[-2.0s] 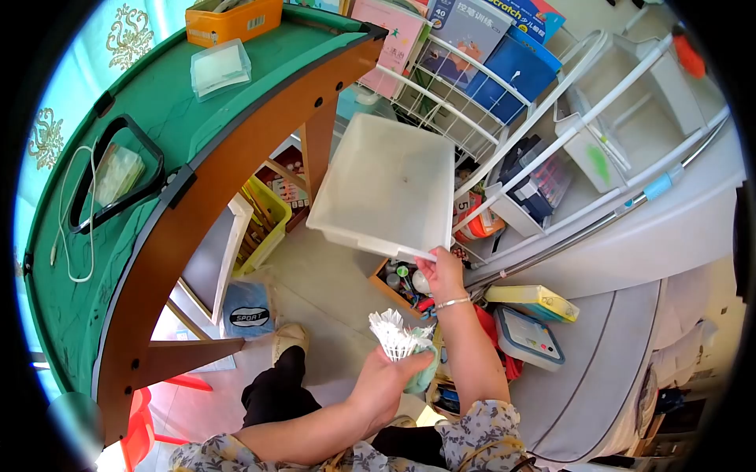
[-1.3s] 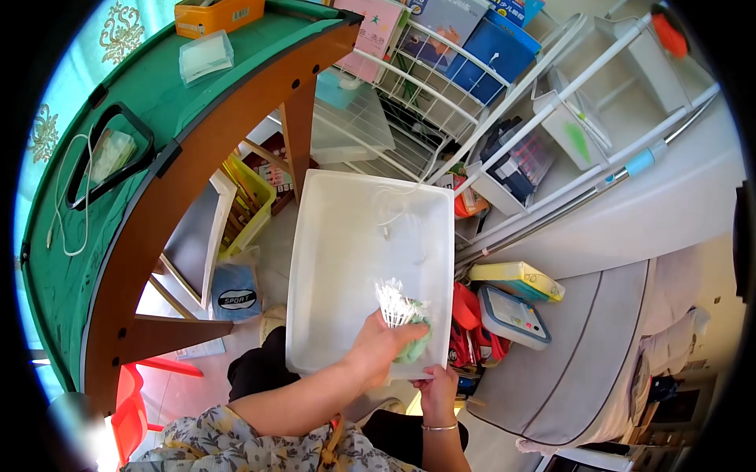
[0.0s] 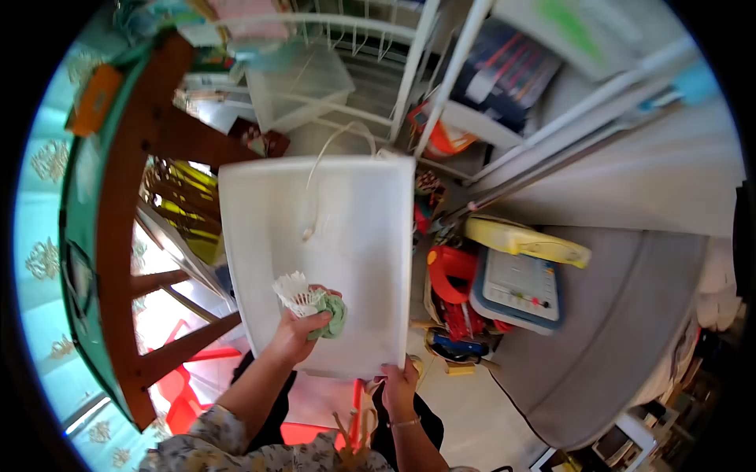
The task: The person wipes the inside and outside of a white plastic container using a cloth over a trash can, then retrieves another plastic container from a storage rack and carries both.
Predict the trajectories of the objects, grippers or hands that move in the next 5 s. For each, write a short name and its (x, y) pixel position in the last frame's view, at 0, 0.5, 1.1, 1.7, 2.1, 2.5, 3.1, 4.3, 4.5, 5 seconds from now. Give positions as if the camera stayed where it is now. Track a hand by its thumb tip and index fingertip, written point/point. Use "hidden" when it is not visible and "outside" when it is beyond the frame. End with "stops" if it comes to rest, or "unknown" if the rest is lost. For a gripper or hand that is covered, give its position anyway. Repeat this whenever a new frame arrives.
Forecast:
white plastic container: (325, 262) outside hidden hidden hidden outside hidden hidden hidden outside
green cloth: (328, 315) outside hidden hidden hidden hidden hidden hidden hidden hidden
left hand: (325, 321)/(326, 298) outside unknown
right hand: (387, 371)/(393, 348) outside unknown

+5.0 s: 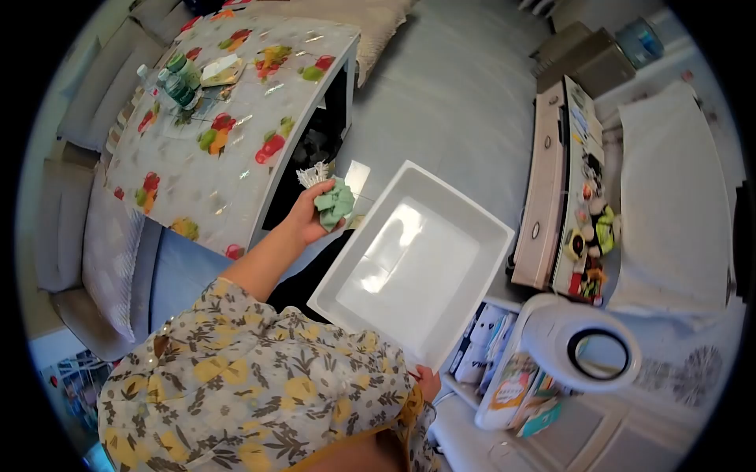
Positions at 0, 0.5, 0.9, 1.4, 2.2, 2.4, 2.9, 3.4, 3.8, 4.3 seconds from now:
white plastic container: (413, 265) (432, 231) (416, 137) (372, 89) (237, 152) (251, 133) (346, 53) (421, 17) outside (509, 17)
green cloth: (334, 204) (331, 124) (345, 117) (305, 106) (188, 153) (212, 124) (310, 38) outside outside outside
white feather shuttlecock: (313, 177) (314, 118) hidden hidden hidden hidden hidden hidden hidden hidden
trash can with black liner: (314, 144) (314, 144) (314, 144) (314, 144) (314, 144) (327, 147) (411, 105) (476, 82) (485, 68) (483, 83)
left hand: (329, 181)/(341, 186) (330, 114)/(333, 120) (350, 112)/(347, 116) (327, 107)/(315, 104) (209, 148)/(193, 161) (229, 120)/(209, 136) (328, 40)/(307, 47) outside outside outside
right hand: (418, 370)/(420, 359) (424, 310)/(428, 318) (442, 167)/(444, 173) (447, 120)/(442, 124) (335, 138)/(347, 139) (328, 138)/(336, 138) (432, 108)/(436, 111) (486, 94)/(488, 99) (486, 75)/(488, 79) (481, 86)/(482, 91)

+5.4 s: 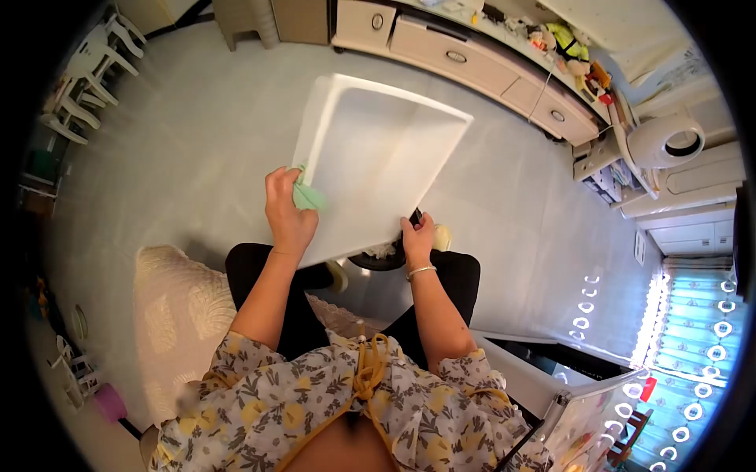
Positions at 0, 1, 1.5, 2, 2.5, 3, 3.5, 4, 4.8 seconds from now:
white plastic container: (372, 165) (349, 227) (355, 233) (353, 229) (357, 229) (357, 245) (359, 247) (352, 244) (362, 245)
green cloth: (307, 195) (380, 267) (383, 277) (382, 259) (398, 240) (402, 220) (319, 276) (282, 261) (291, 249)
left hand: (312, 193)/(300, 171) (381, 274)/(367, 245) (377, 328)/(365, 298) (375, 353)/(373, 312) (357, 348)/(367, 315) (364, 367)/(381, 334) (359, 369)/(380, 341) (372, 358)/(379, 341) (375, 359)/(382, 339)
right hand: (403, 219)/(422, 214) (411, 278)/(416, 260) (401, 228)/(406, 221) (397, 249)/(388, 237) (394, 251)/(392, 239) (416, 228)/(418, 214) (330, 265)/(324, 260) (282, 233)/(273, 223) (294, 238)/(273, 225)

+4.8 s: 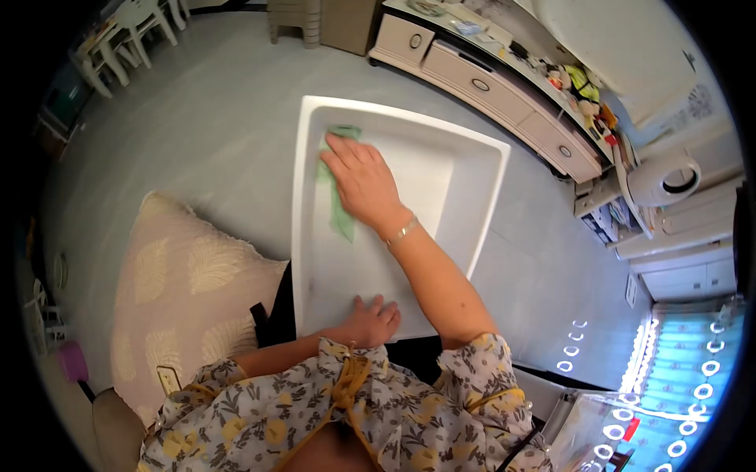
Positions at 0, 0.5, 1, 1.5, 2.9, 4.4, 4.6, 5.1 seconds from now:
green cloth: (338, 183) (418, 195) (417, 195) (396, 254) hidden (340, 299) (365, 273) (370, 290)
left hand: (385, 335)/(395, 315) (377, 331)/(391, 311) (375, 334)/(393, 309) (372, 333)/(389, 309) (359, 300)/(366, 292) (308, 232)/(307, 205) (309, 231)/(310, 203) (312, 227)/(315, 198)
right hand: (343, 174)/(328, 155) (434, 179)/(440, 153) (433, 179)/(434, 164) (415, 243)/(419, 226) (324, 292)/(319, 293) (348, 298)/(335, 296) (374, 254)/(356, 251) (382, 291)/(365, 292)

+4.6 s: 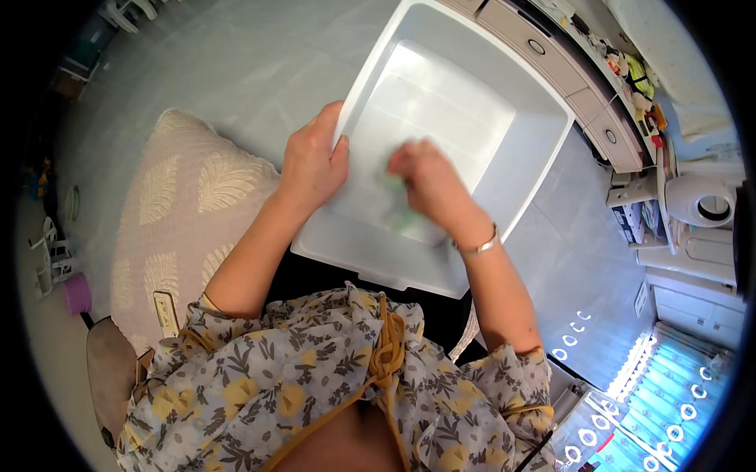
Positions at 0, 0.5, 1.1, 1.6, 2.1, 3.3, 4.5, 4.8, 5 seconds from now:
white plastic container: (435, 147) (440, 144) (454, 162) (440, 166) (457, 173) (540, 103) (480, 62) (462, 63) (458, 54)
green cloth: (399, 201) (399, 224) (414, 239) (416, 227) (409, 241) hidden (402, 113) (386, 123) (394, 143)
left hand: (341, 138)/(349, 105) (346, 134)/(355, 100) (379, 128)/(399, 96) (346, 173)/(360, 151) (372, 180)/(392, 157) (433, 124)/(448, 121) (361, 123)/(380, 114) (336, 119)/(352, 109) (330, 102)/(346, 91)
right hand: (413, 181)/(392, 173) (412, 227)/(393, 225) (423, 240)/(416, 239) (428, 229)/(421, 219) (420, 246)/(416, 245) (452, 132)/(462, 124) (408, 107)/(415, 90) (389, 131)/(388, 120) (405, 149)/(403, 149)

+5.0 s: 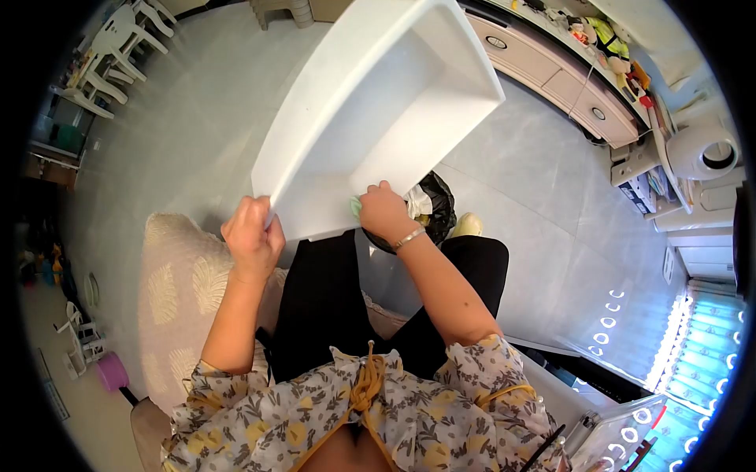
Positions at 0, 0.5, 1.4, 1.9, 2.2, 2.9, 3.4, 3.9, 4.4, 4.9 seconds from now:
white plastic container: (372, 118) (355, 102) (328, 125) (352, 130) (357, 130) (346, 84) (350, 114) (342, 135) (351, 127) (334, 135)
green cloth: (357, 206) (404, 211) (317, 201) (346, 156) (366, 171) (404, 201) (378, 155) (349, 186) (314, 203) (385, 207)
left hand: (265, 212)/(270, 204) (274, 199)/(281, 192) (266, 247)/(266, 241) (277, 248)/(277, 242) (286, 256)/(288, 250) (280, 195)/(283, 185) (265, 227)/(264, 210) (280, 253)/(279, 242) (274, 249)/(275, 243) (254, 244)/(254, 231)
right hand: (368, 210)/(368, 209) (414, 215)/(412, 215) (326, 207)/(328, 195) (348, 169)/(349, 153) (348, 189)/(349, 183) (413, 206)/(411, 203) (396, 175)/(391, 154) (339, 195)/(346, 194) (318, 208)/(315, 199) (378, 172)/(388, 177)

